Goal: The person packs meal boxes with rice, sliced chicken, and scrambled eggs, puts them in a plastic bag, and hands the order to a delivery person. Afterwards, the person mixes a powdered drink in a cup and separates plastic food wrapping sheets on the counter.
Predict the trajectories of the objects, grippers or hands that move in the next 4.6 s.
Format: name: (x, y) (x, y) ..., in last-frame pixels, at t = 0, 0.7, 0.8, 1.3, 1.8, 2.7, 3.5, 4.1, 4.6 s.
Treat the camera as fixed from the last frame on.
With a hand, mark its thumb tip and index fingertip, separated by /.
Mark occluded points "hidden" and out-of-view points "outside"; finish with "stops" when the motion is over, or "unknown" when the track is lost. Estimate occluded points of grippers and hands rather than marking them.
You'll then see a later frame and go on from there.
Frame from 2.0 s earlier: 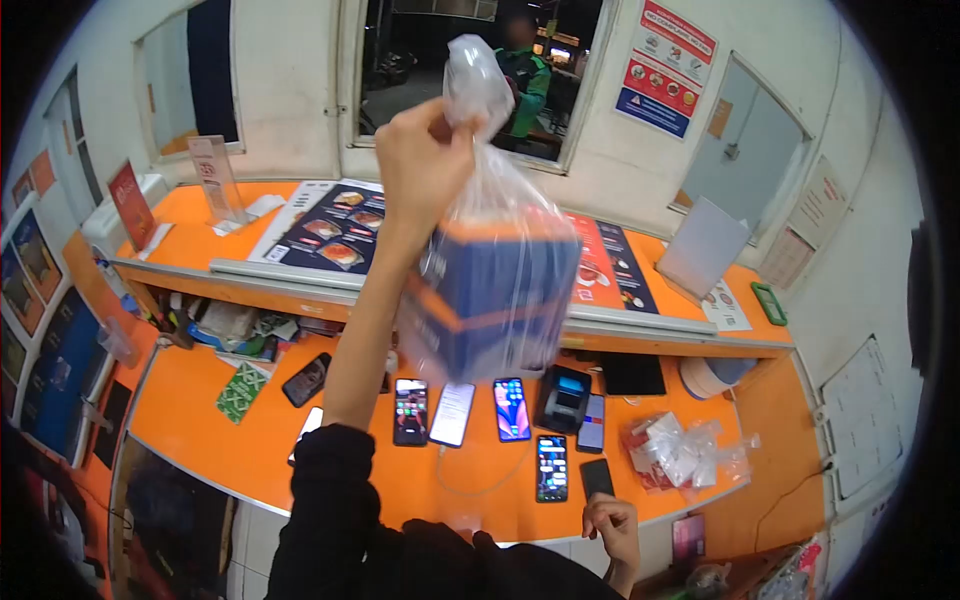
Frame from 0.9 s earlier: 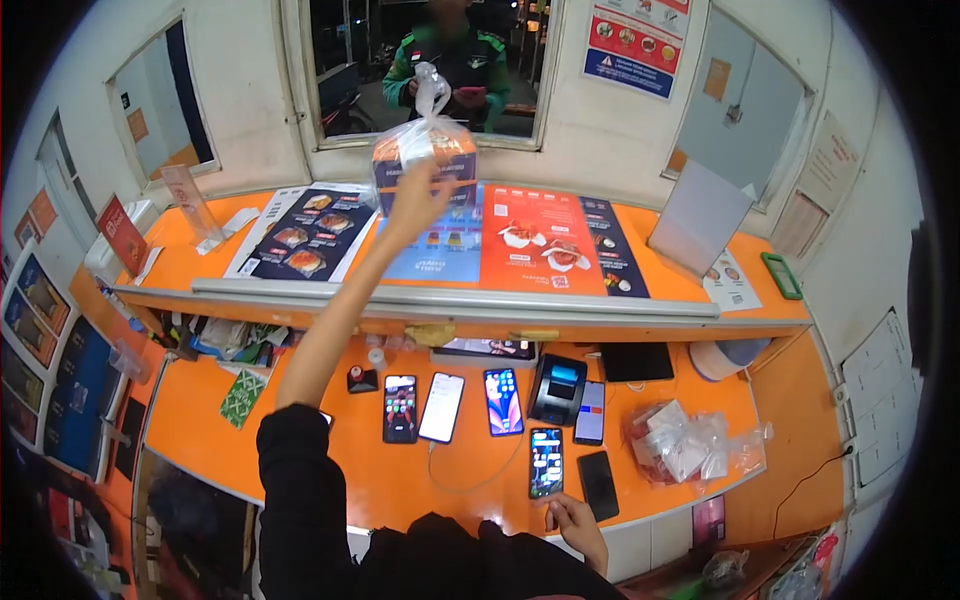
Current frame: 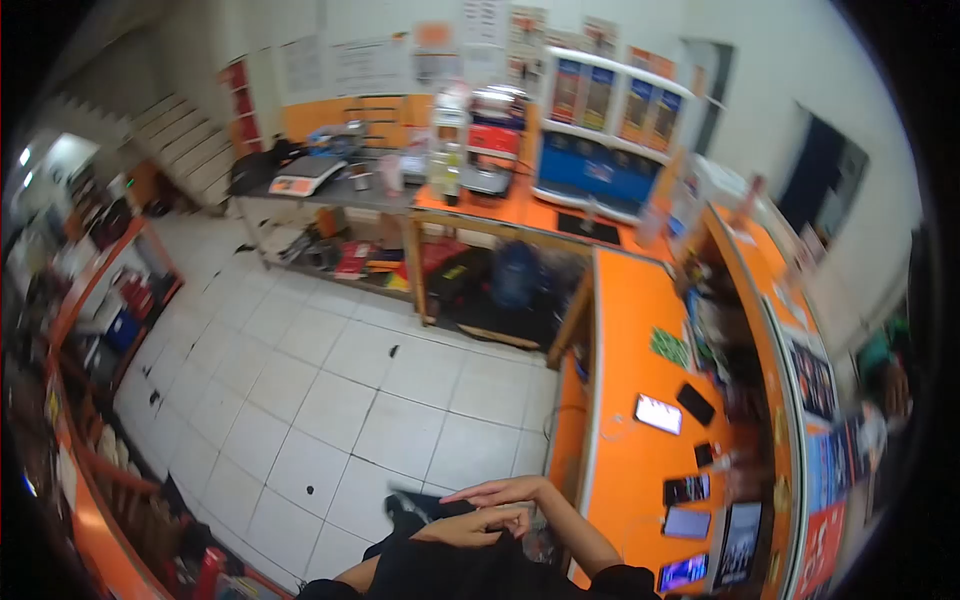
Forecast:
green drink powder sachet: hidden hidden hidden hidden hidden hidden (368, 140) (374, 137) (385, 157)
left hand: (502, 542)/(521, 538) (302, 441)/(297, 445) (298, 420)/(292, 423) (285, 294)/(285, 300) (337, 173)/(341, 178) (372, 161)/(375, 162) (369, 142)/(374, 142) (375, 140)/(383, 146) (388, 160)/(396, 169)
right hand: (477, 505)/(446, 502) (352, 421)/(354, 425) (367, 401)/(369, 405) (350, 232)/(347, 234) (419, 134)/(419, 133) (436, 135)/(438, 135) (371, 135)/(373, 136) (378, 131)/(380, 131) (392, 148)/(397, 145)

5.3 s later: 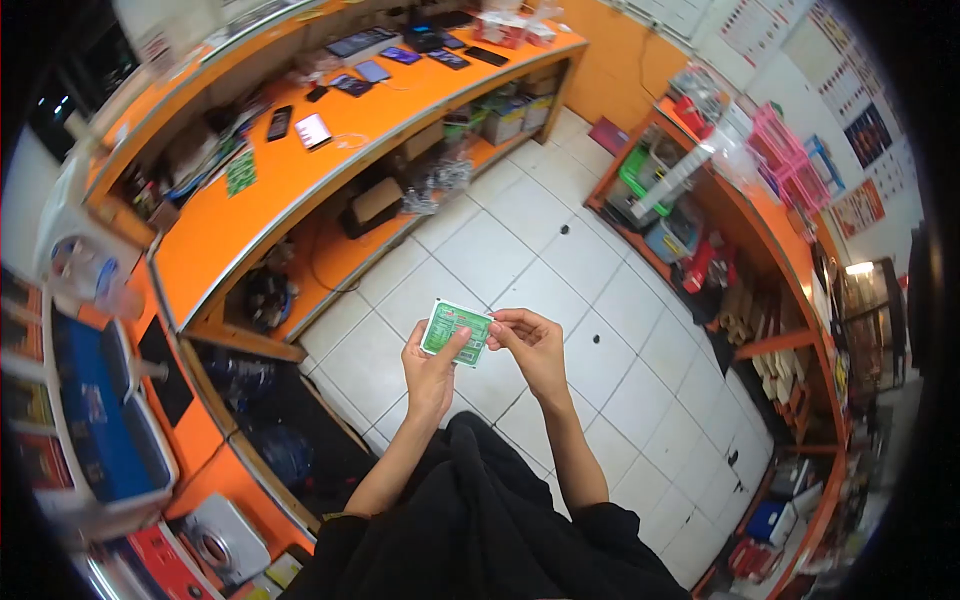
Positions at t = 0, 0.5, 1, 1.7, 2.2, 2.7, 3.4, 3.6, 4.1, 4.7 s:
green drink powder sachet: (456, 333) (656, 243) (730, 206) (770, 185) (767, 169) (753, 129) (647, 53) (631, 47) (572, 5) (562, 7)
black-handled scissors: hidden hidden hidden hidden hidden (806, 177) (677, 58) (654, 44) (585, 4) (564, 1)
left hand: (464, 329)/(452, 318) (661, 241)/(657, 245) (703, 214)/(705, 215) (771, 183)/(771, 187) (768, 168)/(766, 171) (755, 129)/(752, 129) (653, 55)/(648, 55) (637, 48)/(631, 49) (573, 3)/(573, 6) (560, 6)/(563, 8)
right hand: (494, 324)/(490, 318) (669, 238)/(667, 234) (708, 215)/(709, 218) (782, 182)/(780, 183) (801, 225)/(800, 226) (805, 185)/(804, 184) (672, 76)/(672, 79) (650, 60)/(654, 63) (582, 11)/(586, 16) (571, 9)/(570, 13)

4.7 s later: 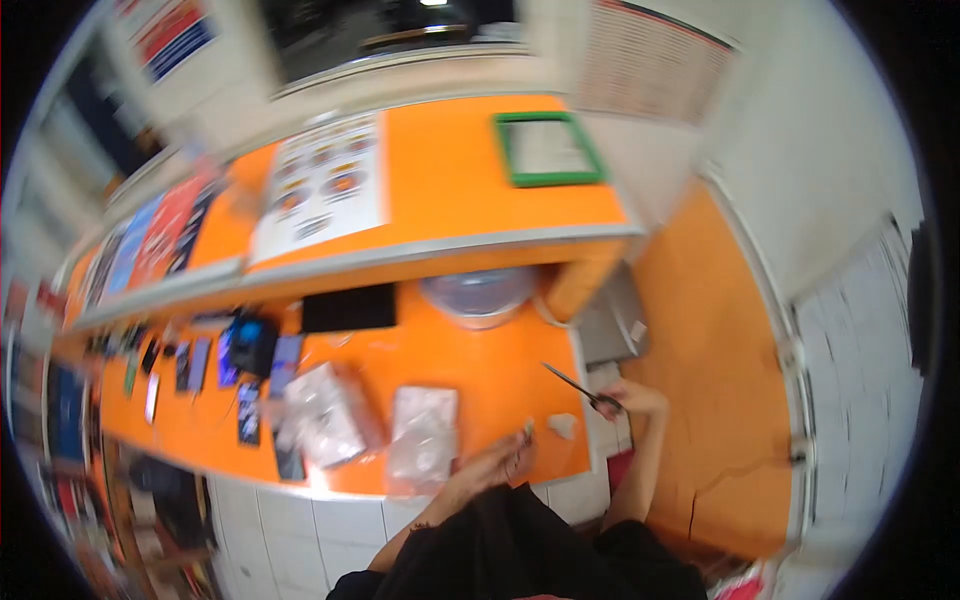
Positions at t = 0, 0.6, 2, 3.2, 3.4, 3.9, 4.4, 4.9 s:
green drink powder sachet: (526, 435) outside hidden hidden hidden (110, 582) stops
black-handled scissors: (585, 391) (219, 529) (115, 562) stops
left hand: (518, 434)/(531, 434) outside unknown
right hand: (600, 409)/(594, 411) (236, 517)/(241, 515) (122, 559)/(122, 557) (103, 572)/(103, 572) unknown

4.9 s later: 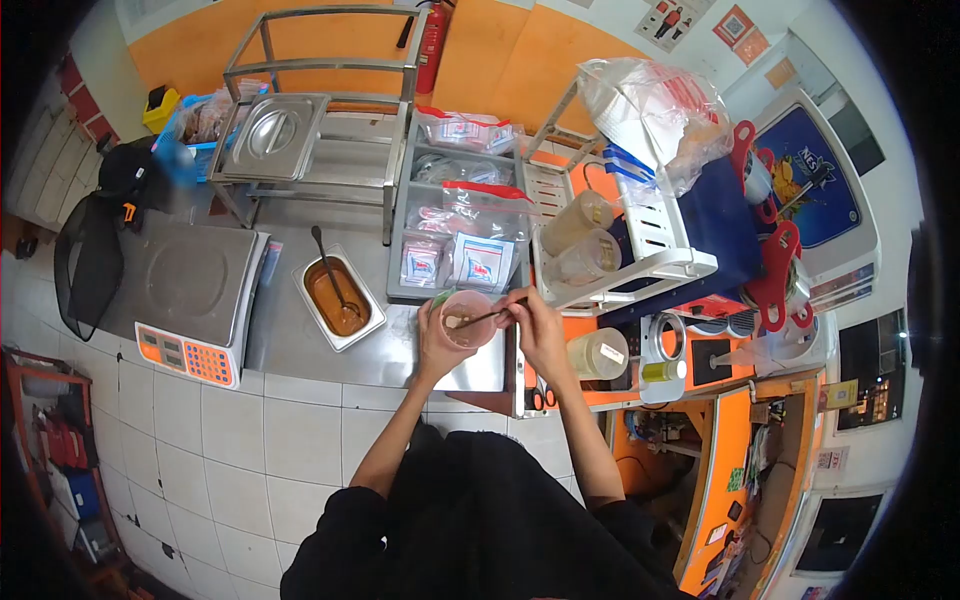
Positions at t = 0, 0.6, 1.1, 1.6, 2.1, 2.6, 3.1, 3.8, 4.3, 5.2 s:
green drink powder sachet: (438, 301) (506, 371) outside outside outside hidden hidden hidden outside outside
pink plastic cup: (466, 322) (504, 406) (639, 566) outside outside outside hidden hidden outside outside
black straw: (478, 318) (523, 417) outside outside outside hidden hidden hidden outside outside
left hand: (478, 343)/(449, 299) (514, 434)/(511, 381) (622, 591)/(662, 565) outside outside outside unknown
right hand: (512, 305)/(508, 307) (542, 405)/(544, 401) (687, 594)/(685, 594) outside unknown

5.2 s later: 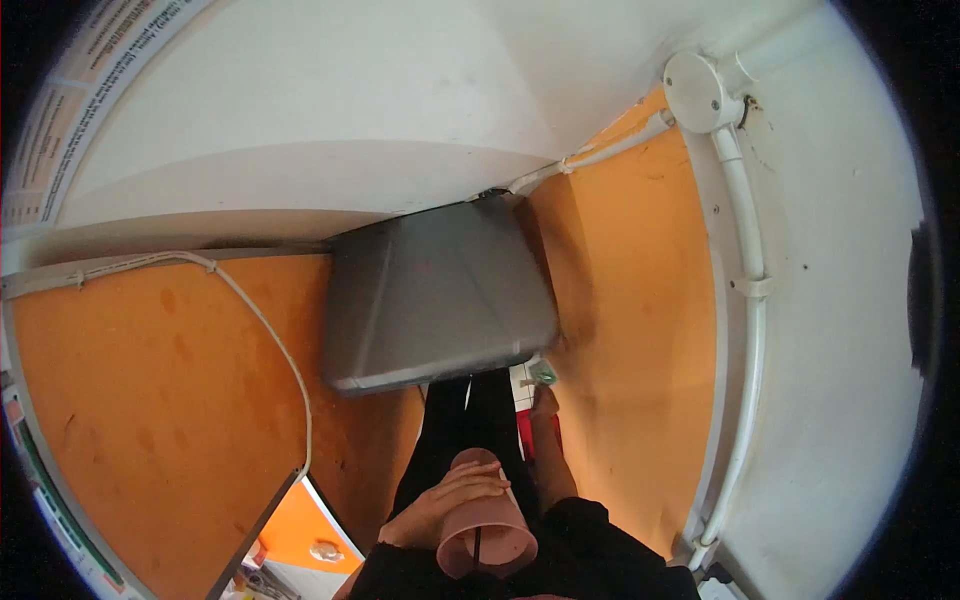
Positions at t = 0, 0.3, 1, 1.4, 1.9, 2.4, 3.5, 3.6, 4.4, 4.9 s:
pink plastic cup: (485, 525) (511, 554) outside outside outside outside outside outside outside outside
black straw: (477, 546) (505, 579) outside outside outside outside outside outside outside outside
left hand: (485, 525)/(504, 490) (515, 564)/(526, 517) outside outside outside outside outside outside outside outside
right hand: (542, 382)/(540, 378) (503, 363)/(518, 349) (453, 459)/(459, 460) outside outside outside outside outside outside outside

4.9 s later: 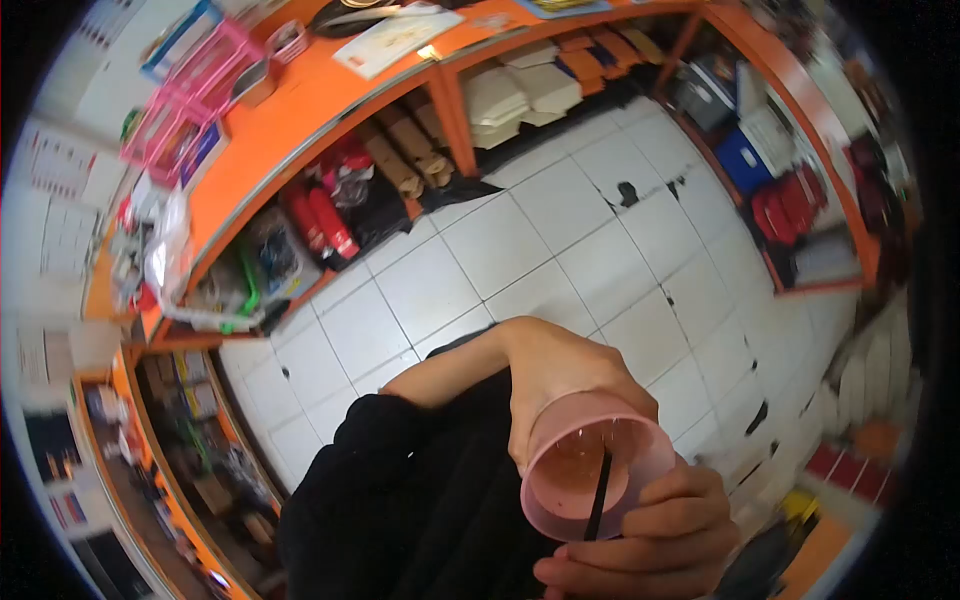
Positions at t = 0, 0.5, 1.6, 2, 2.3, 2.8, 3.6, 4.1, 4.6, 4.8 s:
pink plastic cup: (595, 466) (475, 107) outside (711, 69) (819, 151) (884, 240) (913, 311) hidden hidden hidden
black straw: (598, 496) (485, 109) outside (725, 73) (826, 154) (888, 242) hidden hidden hidden hidden
long-handled wire strainer: hidden hidden outside (740, 104) (821, 228) (767, 368) (883, 320) (891, 310) (893, 300) (897, 248)
left hand: (525, 483)/(631, 457) (439, 139)/(493, 86) outside (680, 49)/(730, 85) (798, 122)/(826, 164) (878, 220)/(887, 255) (911, 297)/(913, 322) unknown
right hand: (558, 590)/(566, 566) (443, 23)/(437, 30) (520, 4)/(528, 6) (754, 191)/(762, 198) (799, 301)/(799, 314) (739, 376)/(726, 385) (863, 335)/(860, 343) (875, 335)/(872, 343) (876, 305)/(873, 312) (886, 265)/(885, 272)

